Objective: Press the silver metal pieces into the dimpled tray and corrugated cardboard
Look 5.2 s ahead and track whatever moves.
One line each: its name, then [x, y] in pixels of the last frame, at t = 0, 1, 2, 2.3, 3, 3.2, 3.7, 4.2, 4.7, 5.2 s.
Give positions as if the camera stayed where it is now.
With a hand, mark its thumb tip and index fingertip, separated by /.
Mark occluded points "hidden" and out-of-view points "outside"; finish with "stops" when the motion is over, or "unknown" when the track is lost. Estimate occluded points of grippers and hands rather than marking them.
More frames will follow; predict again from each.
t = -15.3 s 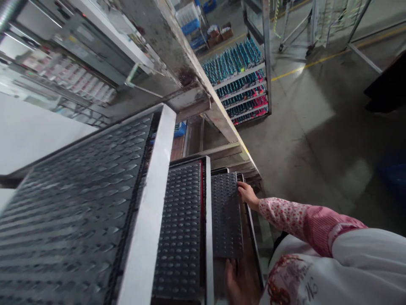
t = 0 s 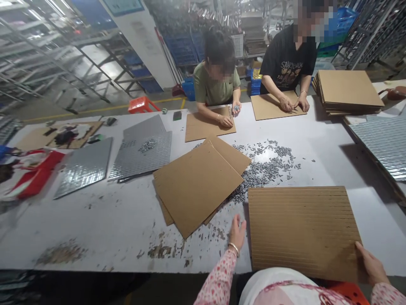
grooved corrugated cardboard sheet: [303, 232] [312, 235] [303, 212] [331, 210] stops
handful of silver metal pieces: hidden hidden hidden hidden [259, 169] [259, 168] [262, 172] [266, 177] [279, 203] [307, 238]
left hand: [244, 221]/[239, 214] [267, 240]/[260, 234] [245, 202]/[234, 202] [240, 184]/[230, 193] [268, 169]/[264, 166] [267, 166]/[263, 164] [258, 167]/[262, 166] [264, 173]/[265, 171] [273, 202]/[276, 199] [303, 229]/[304, 229]
right hand: [354, 242]/[356, 247] [352, 226]/[352, 236] [317, 209]/[313, 199] [312, 221]/[306, 208] [313, 225]/[310, 209] [313, 225]/[310, 208] [312, 220]/[308, 206] [311, 217]/[309, 204] [330, 214]/[327, 201] [340, 220]/[336, 214]

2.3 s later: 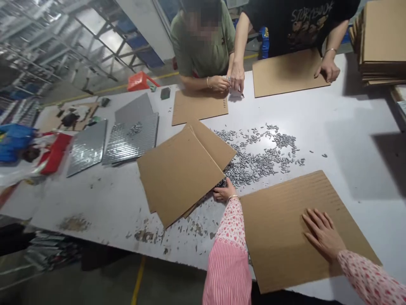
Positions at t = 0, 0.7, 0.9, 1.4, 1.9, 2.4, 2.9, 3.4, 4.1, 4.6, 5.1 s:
handful of silver metal pieces: hidden [250, 164] [250, 162] [252, 168] [255, 175] [266, 209] [294, 254] [292, 257] [290, 257] [275, 246] [275, 250]
left hand: [226, 179]/[214, 187] [261, 165]/[257, 159] [260, 161]/[256, 158] [248, 161]/[252, 161] [253, 170]/[254, 169] [259, 208]/[261, 207] [291, 244]/[291, 245] [289, 251]/[290, 249] [288, 249]/[286, 246] [271, 236]/[273, 238] [270, 239]/[272, 242]
right hand: [306, 232]/[302, 215] [307, 237]/[306, 219] [307, 236]/[306, 218] [307, 230]/[305, 214] [306, 229]/[306, 213] [332, 229]/[333, 212] [344, 243]/[340, 233] [303, 274]/[302, 266] [307, 266]/[306, 264] [310, 264]/[308, 263] [300, 262]/[299, 260]

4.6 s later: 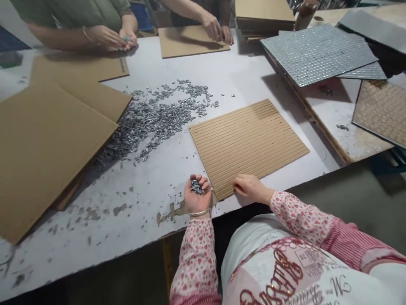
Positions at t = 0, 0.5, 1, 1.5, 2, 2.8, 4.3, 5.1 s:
left hand: [191, 179]/[192, 177] [191, 183]/[190, 181] [193, 182]/[193, 181] [192, 185]/[192, 181] [195, 189]/[195, 186] [192, 187]/[192, 184] [194, 190]/[195, 185] [190, 189]/[189, 185]
right hand: [236, 188]/[235, 189] [229, 192]/[229, 192] [224, 194]/[226, 193] [221, 192]/[224, 192] [213, 191]/[212, 190] [219, 190]/[222, 189] [210, 192]/[211, 192] [218, 186]/[221, 185]

